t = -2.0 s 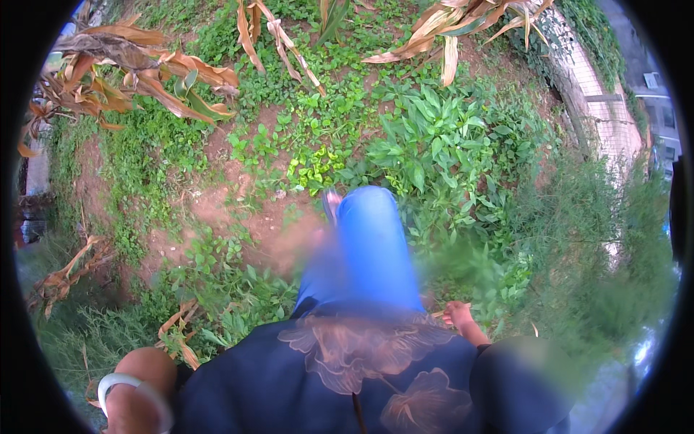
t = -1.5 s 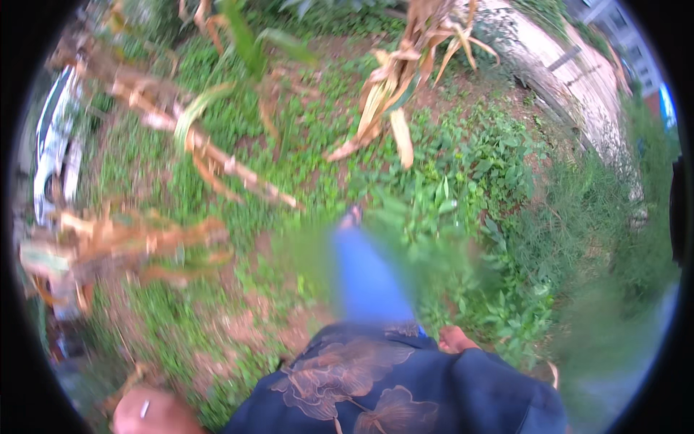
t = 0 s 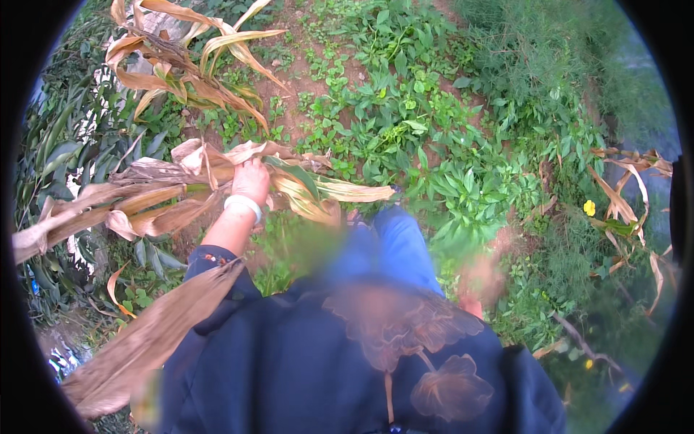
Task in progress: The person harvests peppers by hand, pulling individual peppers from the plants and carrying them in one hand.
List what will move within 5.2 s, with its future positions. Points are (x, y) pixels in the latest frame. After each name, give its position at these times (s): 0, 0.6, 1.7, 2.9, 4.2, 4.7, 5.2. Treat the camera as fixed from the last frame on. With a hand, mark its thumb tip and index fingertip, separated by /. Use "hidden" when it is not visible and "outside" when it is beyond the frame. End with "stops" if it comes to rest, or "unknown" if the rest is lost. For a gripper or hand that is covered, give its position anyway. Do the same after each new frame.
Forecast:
dried corn stalk: (233, 174) (222, 187) hidden hidden hidden hidden hidden
left hand: (263, 178)/(263, 166) (253, 188)/(253, 174) (257, 88)/(253, 89) outside (342, 50)/(345, 54) (350, 35)/(354, 40) (353, 40)/(358, 44)
right hand: (465, 298)/(461, 300) (484, 272)/(480, 274) (430, 186)/(425, 192) (392, 48)/(390, 55) (402, 55)/(403, 59) (413, 56)/(412, 59) (411, 48)/(407, 49)

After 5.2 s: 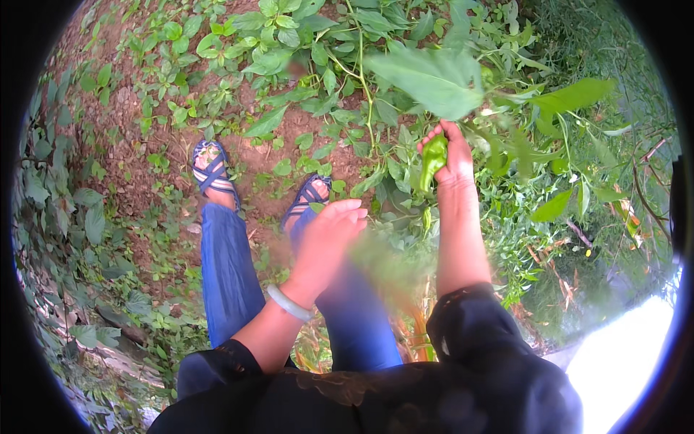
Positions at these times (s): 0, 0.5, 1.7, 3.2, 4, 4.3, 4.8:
green pepper: (434, 158) (452, 217) (434, 249) (326, 207) (331, 208) (337, 207) (343, 210)
left hand: (353, 215)/(361, 205) (362, 208)/(370, 198) (419, 202)/(424, 212) (352, 208)/(354, 197) (359, 210)/(361, 198) (364, 208)/(365, 197) (367, 209)/(369, 200)
right hand: (445, 119)/(442, 129) (454, 175)/(454, 185) (437, 214)/(427, 228) (390, 99)/(391, 103) (490, 65)/(482, 62) (518, 101)/(521, 111) (507, 129)/(505, 127)

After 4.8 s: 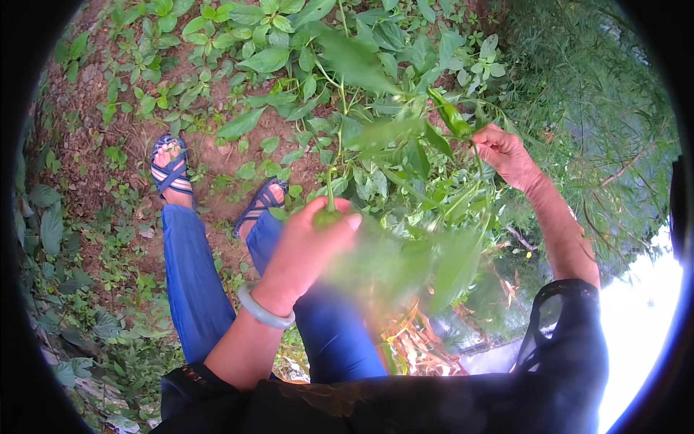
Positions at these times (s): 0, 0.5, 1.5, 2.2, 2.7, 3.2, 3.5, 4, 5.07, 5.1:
green pepper: (327, 220) (329, 221) (329, 219) (330, 219) (336, 219) (341, 220) (344, 220) (350, 247) (369, 250) (370, 250)
long green pepper: hidden hidden hidden hidden hidden hidden hidden (380, 238) (386, 260) (386, 260)
left hand: (353, 220)/(352, 211) (357, 223)/(354, 213) (355, 221)/(351, 211) (358, 219)/(353, 208) (361, 221)/(357, 211) (367, 223)/(363, 213) (366, 226)/(367, 208) (368, 268)/(377, 203) (374, 278)/(393, 219) (375, 277)/(392, 220)
right hand: (473, 151)/(470, 149) (479, 115)/(482, 106) (449, 79)/(444, 74) (472, 97)/(469, 89) (500, 151)/(488, 151) (503, 175)/(500, 176) (547, 163)/(543, 164) (367, 224)/(370, 212) (396, 113)/(403, 107) (398, 115)/(405, 110)

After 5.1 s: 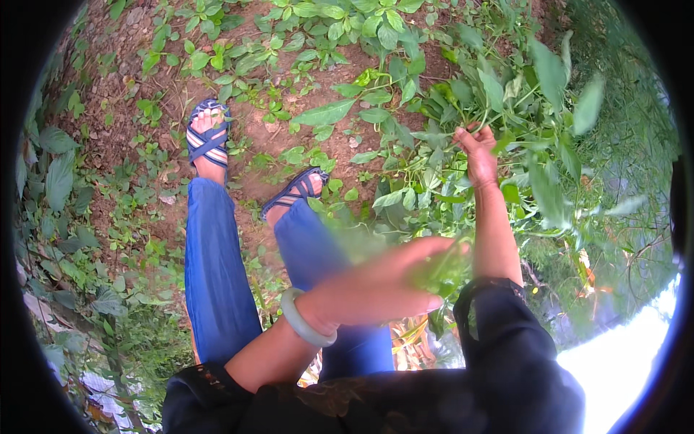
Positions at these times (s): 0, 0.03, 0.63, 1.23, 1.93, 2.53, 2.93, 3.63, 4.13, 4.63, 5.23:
green pepper: (436, 272) (436, 272) (437, 275) (423, 277) (417, 272) (410, 264) (405, 263) (394, 259) (393, 261) (377, 276) (383, 282)
long green pepper: (447, 284) (447, 284) (448, 283) (441, 284) (438, 273) (434, 264) (432, 262) (427, 257) (436, 263) (426, 275) (431, 271)
small yellow pepper: hidden hidden hidden hidden hidden hidden hidden (415, 61) (387, 27) outside outside
left hand: (442, 304)/(460, 244) (443, 303)/(460, 244) (443, 305)/(458, 248) (427, 301)/(440, 247) (427, 303)/(435, 237) (437, 294)/(443, 229) unknown
right hand: (459, 129)/(466, 124) (461, 132)/(468, 127) (466, 128)/(469, 127) (452, 113)/(459, 125) (422, 104)/(436, 96) (405, 67)/(406, 60) (395, 67)/(407, 71) (425, 64)/(417, 60) (419, 24)/(400, 25) (463, 9)/(452, 4) (476, 69)/(474, 66)

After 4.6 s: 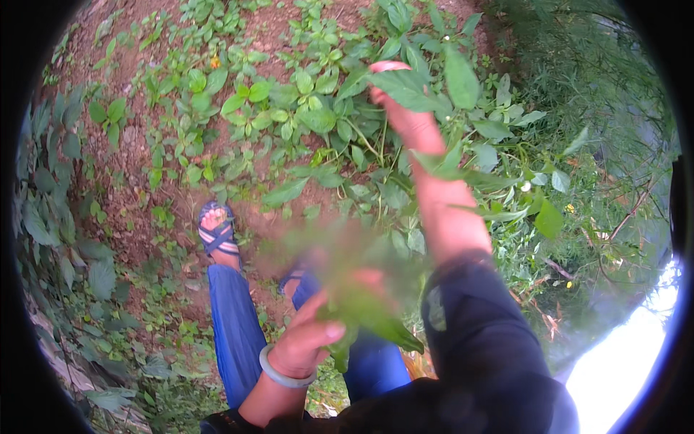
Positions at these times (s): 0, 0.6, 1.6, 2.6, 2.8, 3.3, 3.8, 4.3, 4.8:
green pepper: (343, 325) (347, 329) (346, 319) (342, 317) (336, 318) (339, 316) (349, 311) (354, 305) (363, 300)
long green pepper: (382, 319) (385, 316) (380, 306) (378, 301) (374, 305) (375, 302) (386, 302) (389, 293) (401, 297)
left hand: (337, 329)/(370, 275) (346, 325)/(374, 274) (346, 313)/(374, 267) (344, 310)/(376, 265) (341, 312)/(374, 265) (344, 308)/(376, 264) (349, 299)/(375, 263) (355, 293)/(377, 259) (361, 289)/(383, 257)
right hand: (385, 71)/(376, 69) (427, 113)/(426, 108) (370, 141)/(350, 124) (357, 122)/(350, 99) (413, 93)/(413, 90) (405, 93)/(420, 90) (422, 91)/(412, 97) (451, 124)/(436, 124) (471, 148)/(465, 140)

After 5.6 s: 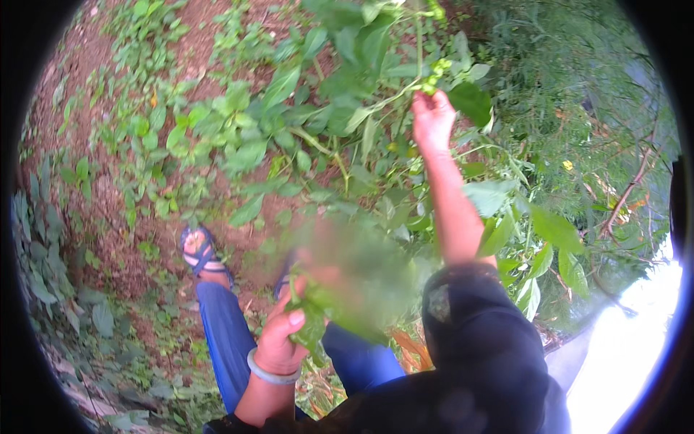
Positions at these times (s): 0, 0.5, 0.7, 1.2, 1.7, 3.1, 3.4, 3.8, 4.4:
green pepper: (309, 323) (315, 335) (310, 341) (314, 341) (318, 337) (343, 323) (342, 328) (342, 327) (337, 325)
left hand: (297, 312)/(326, 270) (306, 321)/(342, 273) (301, 325)/(337, 277) (307, 327)/(342, 280) (316, 321)/(349, 276) (359, 355)/(351, 277) (358, 362)/(351, 280) (358, 361)/(350, 280) (350, 358)/(346, 278)
right hand: (414, 97)/(414, 91) (417, 102)/(416, 97) (416, 106)/(415, 98) (414, 105)/(409, 93) (467, 54)/(460, 52) (383, 133)/(383, 132) (430, 136)/(425, 130) (432, 128)/(430, 116) (428, 124)/(430, 125)

